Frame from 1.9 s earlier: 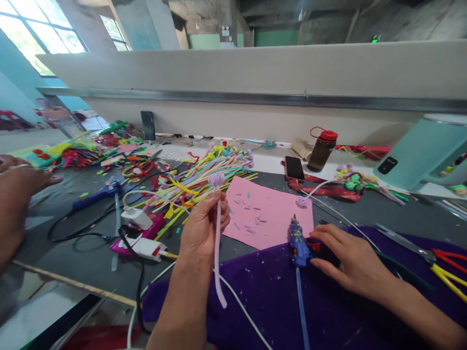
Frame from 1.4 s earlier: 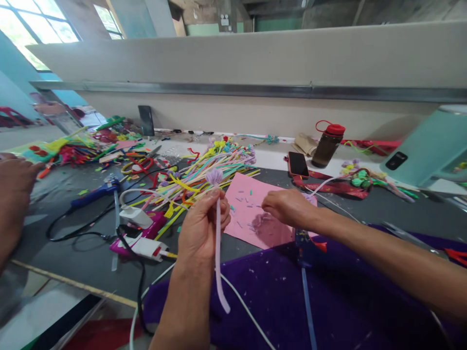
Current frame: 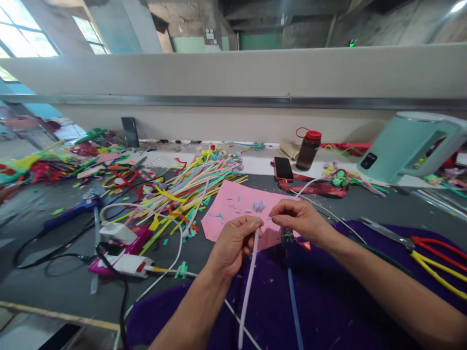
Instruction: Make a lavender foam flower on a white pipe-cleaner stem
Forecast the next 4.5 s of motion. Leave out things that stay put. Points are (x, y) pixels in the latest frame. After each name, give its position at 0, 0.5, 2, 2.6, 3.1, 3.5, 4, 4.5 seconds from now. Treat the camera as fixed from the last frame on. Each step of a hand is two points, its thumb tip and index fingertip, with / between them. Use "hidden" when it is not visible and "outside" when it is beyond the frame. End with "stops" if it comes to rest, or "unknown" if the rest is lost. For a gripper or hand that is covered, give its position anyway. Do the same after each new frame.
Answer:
lavender flower on pale pipe-cleaner stem: (253, 261) (261, 261) (256, 265) (248, 276) (247, 277) (244, 278) (246, 275) (250, 264)
left hand: (261, 222)/(262, 228) (270, 225)/(269, 237) (269, 227)/(268, 234) (275, 236)/(274, 246) (276, 237)/(275, 247) (277, 239)/(276, 247) (276, 239)/(276, 247) (270, 230)/(272, 237)
right hand: (274, 220)/(272, 221) (279, 227)/(279, 231) (278, 227)/(274, 229) (290, 227)/(285, 231) (289, 229)/(284, 233) (293, 227)/(285, 233) (292, 227)/(285, 231) (296, 216)/(288, 212)

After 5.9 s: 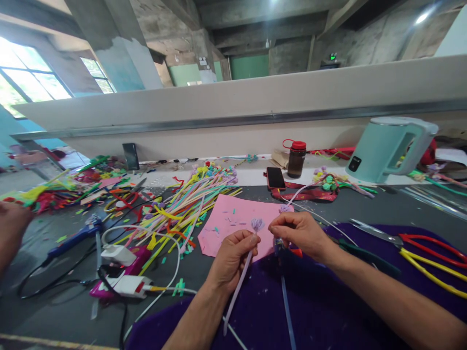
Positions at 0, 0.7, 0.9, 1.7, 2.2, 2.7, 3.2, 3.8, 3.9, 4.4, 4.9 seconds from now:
lavender flower on pale pipe-cleaner stem: (246, 266) (249, 266) (249, 266) (251, 268) (251, 254) (206, 259) (205, 258) (240, 271) (250, 275) (266, 271) (264, 274)
left hand: (257, 237)/(256, 244) (260, 240)/(258, 248) (259, 239)/(257, 246) (253, 234)/(253, 239) (239, 229)/(238, 233) (205, 221)/(206, 225) (203, 221)/(205, 225) (239, 228)/(242, 229) (248, 230)/(250, 232) (259, 233)/(261, 236) (261, 233)/(263, 243)
right hand: (272, 231)/(271, 234) (269, 234)/(269, 241) (268, 234)/(269, 242) (259, 249)/(260, 259) (246, 246)/(249, 258) (251, 233)/(250, 237) (223, 244)/(225, 243) (260, 232)/(256, 229) (266, 235)/(264, 232) (269, 236)/(262, 238) (268, 235)/(265, 239)

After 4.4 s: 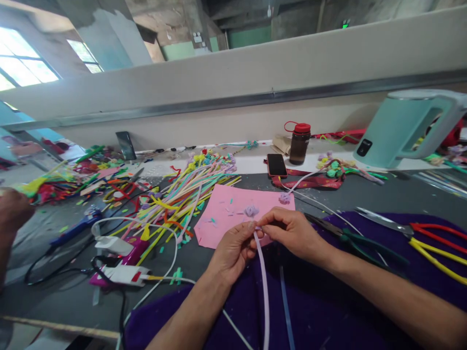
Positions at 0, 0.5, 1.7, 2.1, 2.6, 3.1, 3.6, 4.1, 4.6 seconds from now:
lavender flower on pale pipe-cleaner stem: (262, 264) (259, 267) (251, 268) (244, 267) (250, 267) stops
blue hot glue gun: (281, 255) (281, 255) (281, 243) (290, 235) (300, 235) (298, 234) (296, 234) (295, 236) (292, 239)
left hand: (255, 225)/(258, 227) (257, 225)/(259, 235) (251, 225)/(250, 231) (242, 221)/(243, 229) (247, 224)/(250, 230) (251, 227)/(257, 240) stops
right hand: (266, 228)/(258, 230) (264, 227)/(262, 232) (297, 260)/(293, 241) (307, 244)/(302, 240) (311, 259)/(291, 255) (308, 256)/(291, 254) (305, 258)/(294, 261) (308, 262)/(300, 265) (302, 264)/(304, 271)

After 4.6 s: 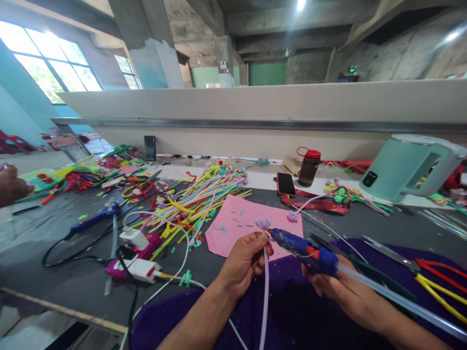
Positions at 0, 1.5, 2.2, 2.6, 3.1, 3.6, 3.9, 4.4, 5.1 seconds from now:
lavender flower on pale pipe-cleaner stem: (267, 272) (268, 280) (268, 281) (256, 287) (255, 291) (254, 292) (254, 292) (255, 290) (251, 276)
blue hot glue gun: (304, 252) (286, 244) stops
left hand: (266, 235)/(270, 250) (272, 239)/(274, 255) (279, 248)/(283, 258) (286, 264)/(287, 276) (288, 272)/(289, 284) (287, 274)/(291, 286) (286, 274)/(291, 286) (287, 270)/(288, 281) (274, 243)/(278, 251)
right hand: (315, 275)/(315, 284) (299, 257)/(294, 252) (304, 241)/(299, 246) (302, 250)/(299, 253) (299, 259)/(297, 262) (301, 258)/(299, 263) (300, 258)/(299, 265) (301, 256)/(295, 259) (293, 244)/(283, 242)

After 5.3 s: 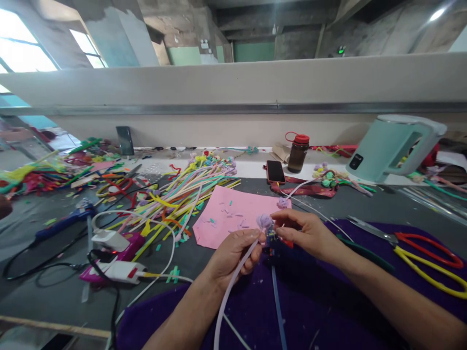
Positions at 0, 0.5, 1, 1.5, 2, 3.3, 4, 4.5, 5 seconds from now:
lavender flower on pale pipe-cleaner stem: (239, 268) (244, 260) (254, 250) (277, 264) (302, 260) (297, 269) (297, 269) (297, 267) (274, 266)
left hand: (261, 233)/(265, 242) (251, 224)/(256, 228) (244, 222)/(254, 221) (248, 243)/(250, 208) (238, 226)/(244, 210) (247, 238)/(249, 220) (249, 233)/(251, 223) (247, 230)/(247, 209) (260, 233)/(263, 233)
right hand: (278, 231)/(270, 221) (265, 237)/(263, 243) (249, 237)/(254, 248) (269, 257)/(273, 266) (270, 242)/(275, 253) (274, 254)/(280, 266) (273, 253)/(278, 264) (272, 245)/(273, 255) (263, 242)/(259, 254)

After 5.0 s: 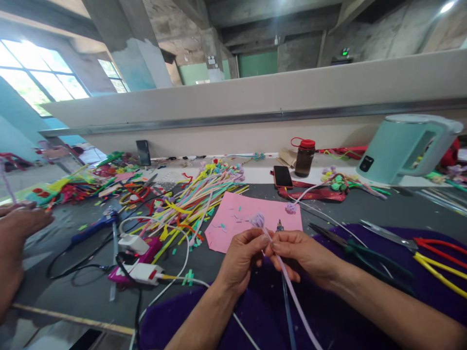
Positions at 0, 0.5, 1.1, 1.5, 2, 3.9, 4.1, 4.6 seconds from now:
lavender flower on pale pipe-cleaner stem: (283, 268) (278, 269) (277, 270) (278, 271) (231, 253) (238, 262) (239, 262) (238, 267)
red pipe-cleaner fan with yellow rim and handle: hidden hidden hidden hidden hidden (364, 224) (365, 222) (335, 212)
left hand: (269, 236)/(272, 237) (267, 237)/(263, 243) (265, 235)/(264, 238) (266, 236)/(267, 239) (216, 224)/(217, 224) (230, 224)/(229, 223) stops
right hand: (272, 244)/(268, 256) (268, 255)/(271, 262) (268, 254)/(265, 264) (268, 257)/(268, 269) (282, 252)/(283, 260) (335, 238)/(328, 237) (338, 231)/(335, 236) (352, 198)/(349, 186)

